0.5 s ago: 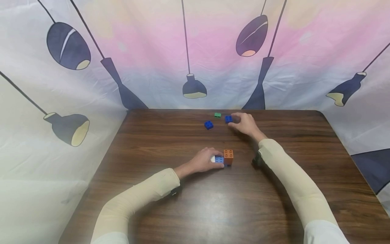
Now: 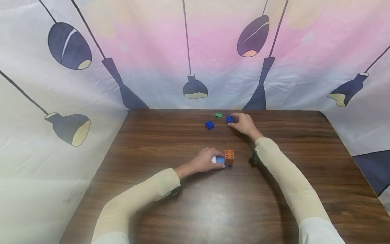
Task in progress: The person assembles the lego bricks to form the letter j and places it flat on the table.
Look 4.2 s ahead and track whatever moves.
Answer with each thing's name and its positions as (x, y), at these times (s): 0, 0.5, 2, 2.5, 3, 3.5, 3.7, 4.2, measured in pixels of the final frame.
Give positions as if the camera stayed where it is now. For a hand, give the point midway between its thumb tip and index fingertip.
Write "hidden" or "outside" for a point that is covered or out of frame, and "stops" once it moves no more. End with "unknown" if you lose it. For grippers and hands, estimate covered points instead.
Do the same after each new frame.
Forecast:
dark blue square lego brick: (230, 120) (230, 120) (233, 124) (232, 134) (232, 141) (232, 148) (231, 149) (230, 151)
right hand: (225, 118) (225, 119) (227, 124) (227, 134) (227, 142) (227, 149) (226, 150) (225, 152)

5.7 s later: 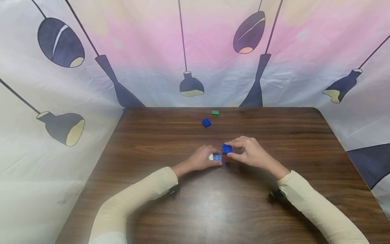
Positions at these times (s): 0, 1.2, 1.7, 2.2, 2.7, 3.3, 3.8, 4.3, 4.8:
right hand: (221, 150) (221, 149) (221, 150) (221, 151) (222, 151) (222, 141) (220, 127) (212, 123) (205, 120)

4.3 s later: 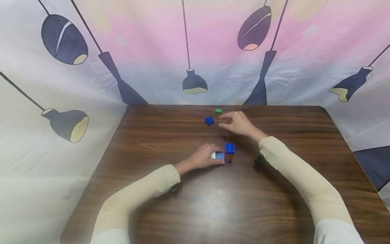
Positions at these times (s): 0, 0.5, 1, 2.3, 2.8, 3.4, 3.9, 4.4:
dark blue square lego brick: (209, 121) (209, 121) (209, 121) (217, 119) (221, 121) (227, 127) (231, 136) (231, 142)
right hand: (215, 121) (208, 118) (204, 120) (211, 119) (216, 121) (221, 128) (226, 137) (226, 144)

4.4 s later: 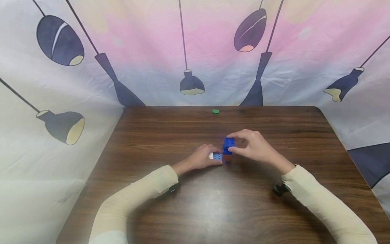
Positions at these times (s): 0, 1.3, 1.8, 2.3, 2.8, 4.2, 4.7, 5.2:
left hand: (218, 158) (218, 158) (218, 157) (218, 158) (218, 158) (206, 158) (203, 157) (204, 154)

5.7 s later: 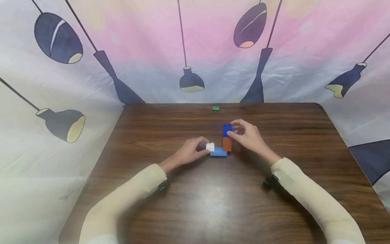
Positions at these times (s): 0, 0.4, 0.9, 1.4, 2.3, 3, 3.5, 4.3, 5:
small green lego brick: (215, 108) (215, 108) (215, 108) (215, 108) (215, 108) (215, 108) (215, 108) (215, 110) (222, 117)
right hand: (225, 129) (223, 126) (223, 125) (222, 126) (223, 124) (219, 110) (212, 108) (213, 110) (219, 117)

